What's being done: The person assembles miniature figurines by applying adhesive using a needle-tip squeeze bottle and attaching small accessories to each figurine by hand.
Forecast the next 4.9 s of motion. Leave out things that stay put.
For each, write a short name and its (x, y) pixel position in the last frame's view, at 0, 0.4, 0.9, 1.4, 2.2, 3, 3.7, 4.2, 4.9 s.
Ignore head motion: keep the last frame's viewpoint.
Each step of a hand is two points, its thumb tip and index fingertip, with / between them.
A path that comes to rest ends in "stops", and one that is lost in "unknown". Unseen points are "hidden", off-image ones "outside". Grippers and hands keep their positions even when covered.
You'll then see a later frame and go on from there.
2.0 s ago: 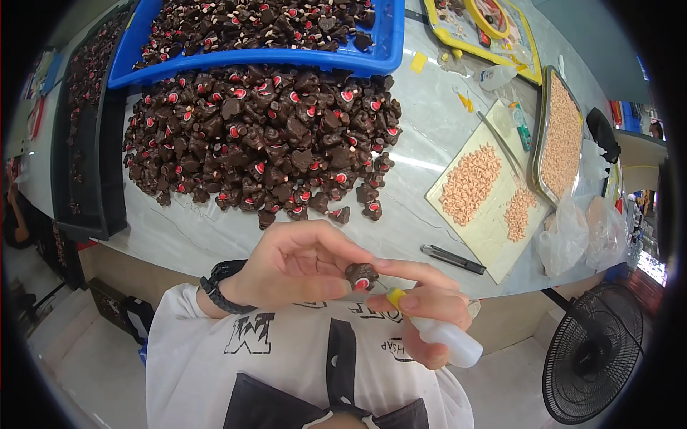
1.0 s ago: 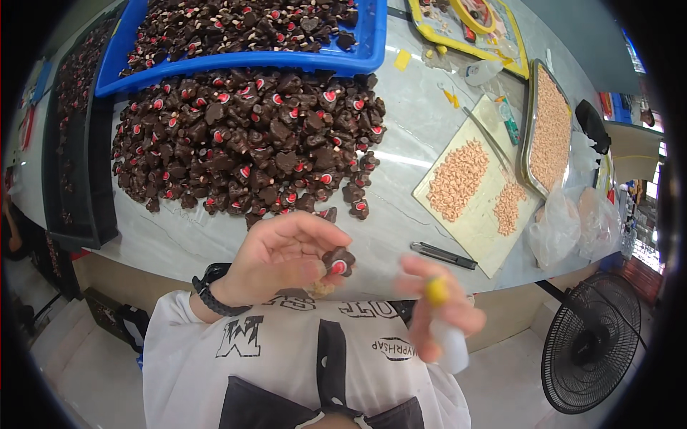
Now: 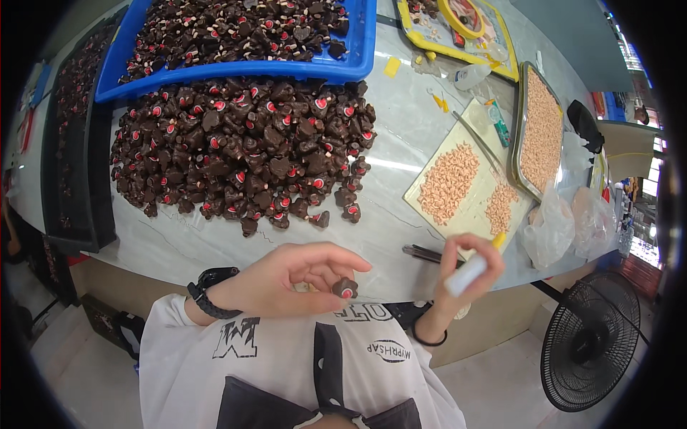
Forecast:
brown figurine with red mouth: (345, 289) (329, 298) (321, 304) (323, 284) (314, 275) (320, 283) (327, 278) (322, 277) (324, 262)
glue squeeze bottle with yellow needle tip: (470, 271) (363, 308) (369, 315) (386, 324) (502, 274) (503, 247) (388, 319) (367, 312) (454, 289)
left hand: (339, 303)/(360, 264) (322, 312)/(350, 272) (311, 313)/(332, 287) (312, 305)/(327, 269) (312, 294)/(321, 262) (310, 303)/(330, 268) (324, 297)/(333, 261) (320, 288)/(333, 256) (320, 278)/(339, 244)
right hand: (452, 238)/(478, 244) (342, 300)/(336, 277) (335, 294)/(351, 284) (345, 284)/(374, 302) (496, 244)/(513, 254) (497, 232)/(511, 234) (351, 279)/(386, 289) (348, 287)/(346, 276) (430, 262)/(463, 265)

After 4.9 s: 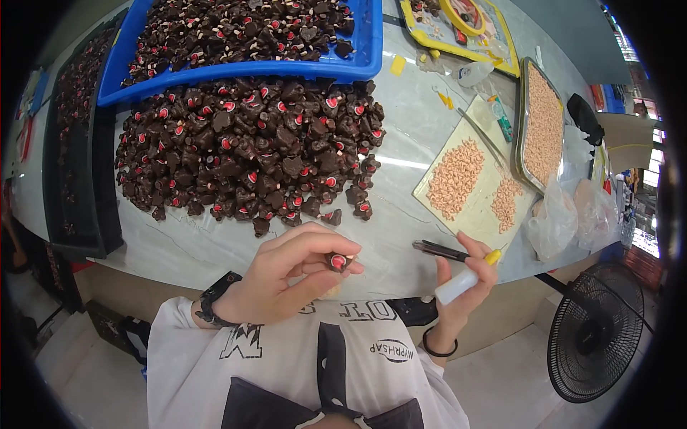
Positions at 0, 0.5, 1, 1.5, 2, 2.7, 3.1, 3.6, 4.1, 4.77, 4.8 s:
brown figurine with red mouth: (338, 261) (304, 249) (297, 237) (287, 241) (278, 245) (283, 239) (285, 249) (277, 243) (280, 243) (286, 245) (286, 244)
glue squeeze bottle with yellow needle tip: (462, 282) (452, 290) (469, 224) (466, 228) (449, 254) (449, 253) (442, 242) (473, 255) (460, 244) stops
black utility knife: (444, 251) (448, 250) (475, 197) (467, 199) (468, 200) (465, 200) (471, 190) (479, 201) (475, 201) (475, 206) (475, 207)
left hand: (334, 277)/(352, 243) (298, 260)/(315, 229) (295, 245)/(306, 217) (286, 249)/(294, 219) (272, 252)/(282, 222) (278, 248)/(284, 217) (280, 256)/(283, 227) (270, 245)/(275, 219) (273, 246)/(281, 219) (279, 250)/(289, 222) (279, 250)/(288, 222)
right hand: (438, 257)/(470, 259) (447, 266)/(464, 272) (469, 221)/(484, 216) (461, 222)/(481, 218) (445, 245)/(460, 236) (442, 240)/(464, 238) (443, 241)/(457, 227) (470, 238)/(487, 239) (458, 236)/(480, 227) (459, 227)/(479, 228) (460, 228)/(479, 230)

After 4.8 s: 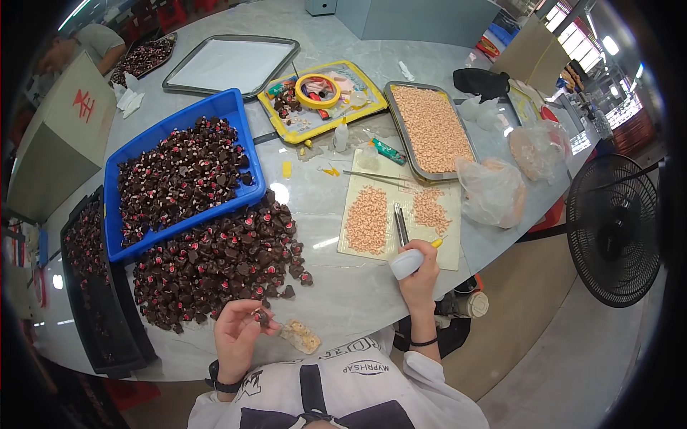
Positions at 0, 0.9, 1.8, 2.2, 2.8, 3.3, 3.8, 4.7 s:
brown figurine with red mouth: (260, 316) (265, 317) (247, 316) (234, 308) (201, 283) (159, 323) (134, 348) hidden
glue squeeze bottle with yellow needle tip: (409, 262) (408, 258) (422, 257) (417, 262) (415, 259) (429, 251) (422, 251) (430, 249)
left hand: (255, 321)/(256, 302) (265, 326)/(264, 305) (244, 322)/(239, 303) (224, 313)/(218, 293) (198, 288)/(190, 272) (137, 333)/(132, 322) (154, 332)/(143, 314) (165, 322)/(155, 321)
right hand: (399, 253)/(414, 245) (393, 249)/(411, 235) (412, 245)/(426, 237) (414, 253)/(423, 239) (418, 254)/(420, 237) (424, 242)/(432, 230) (414, 246)/(428, 230) (419, 245)/(435, 230)

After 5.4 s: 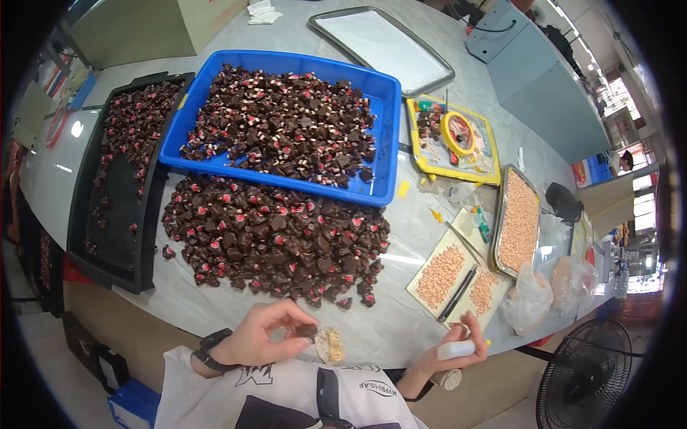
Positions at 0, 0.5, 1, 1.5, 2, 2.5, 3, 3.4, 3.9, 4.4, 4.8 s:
brown figurine with red mouth: (307, 331) (351, 344) (352, 320) (352, 331) (351, 331) (349, 325) (351, 329) (350, 331) (354, 336) (349, 332) (353, 324)
glue squeeze bottle with yellow needle tip: (458, 349) (377, 364) (419, 370) (413, 361) (413, 360) (412, 360) (413, 359) (455, 341) (449, 325) (404, 344) (396, 330)
left hand: (304, 342)/(311, 321) (353, 342)/(355, 340) (349, 331)/(352, 298) (345, 342)/(352, 314) (343, 344)/(350, 316) (342, 336)/(348, 311) (344, 339)/(350, 315) (343, 344)/(349, 318) (349, 350)/(357, 321) (349, 340)/(352, 327) (348, 334)/(355, 323)
right hand: (458, 327)/(477, 334) (353, 356)/(374, 348) (379, 366)/(426, 343) (416, 381)/(382, 340) (412, 370)/(382, 339) (410, 370)/(378, 339) (413, 370)/(382, 338) (446, 323)/(458, 317) (441, 313)/(455, 310) (360, 339)/(394, 327) (357, 331)/(386, 314)

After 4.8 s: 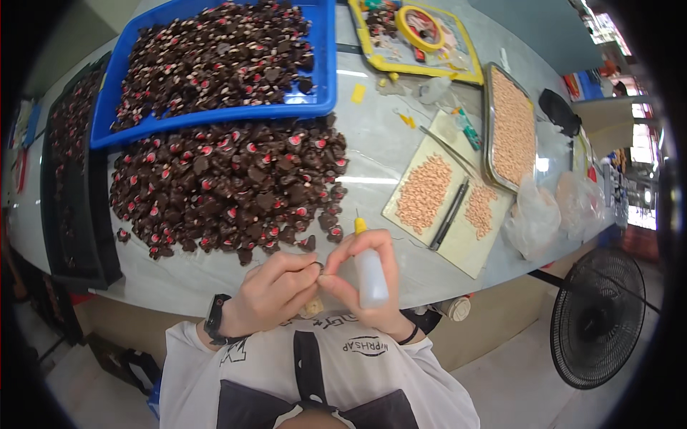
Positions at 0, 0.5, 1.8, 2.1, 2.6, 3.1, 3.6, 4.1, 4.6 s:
brown figurine with red mouth: (317, 269) (306, 269) (322, 291) (328, 307) (327, 303) (315, 286) (327, 273) (338, 280) (334, 286)
glue squeeze bottle with yellow needle tip: (370, 270) (478, 224) (479, 234) (379, 313) (391, 311) (362, 321) (381, 286) (386, 285) (390, 285)
tiny beige accessory: (321, 275) hidden hidden (333, 301) (329, 294) (317, 277) hidden hidden hidden
left hand: (315, 281)/(316, 268) (314, 280)/(316, 254) (325, 303)/(342, 279) (327, 324)/(351, 281) (322, 322)/(345, 271) (311, 302)/(318, 265) (328, 283)/(337, 247) (334, 289)/(345, 249) (326, 293)/(337, 259)
right hand: (323, 277)/(352, 251) (472, 213)/(484, 207) (471, 220)/(485, 219) (342, 290)/(368, 291) (346, 279)/(378, 283) (330, 303)/(347, 296) (339, 288)/(347, 292) (352, 271)/(370, 271) (345, 275)/(381, 264)

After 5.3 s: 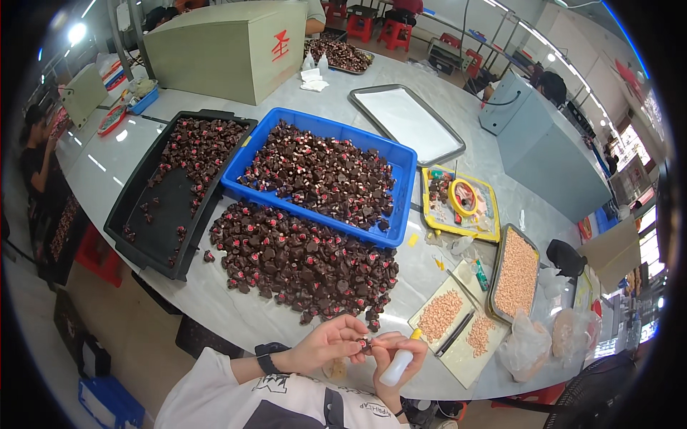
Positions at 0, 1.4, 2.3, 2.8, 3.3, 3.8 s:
glue squeeze bottle with yellow needle tip: (398, 365) (447, 322) (432, 266) stops
right hand: (371, 346)/(400, 342) (455, 326)/(461, 307) (491, 339)/(496, 325) (485, 335)/(490, 320) (481, 330)/(484, 315) (477, 334)/(478, 323)

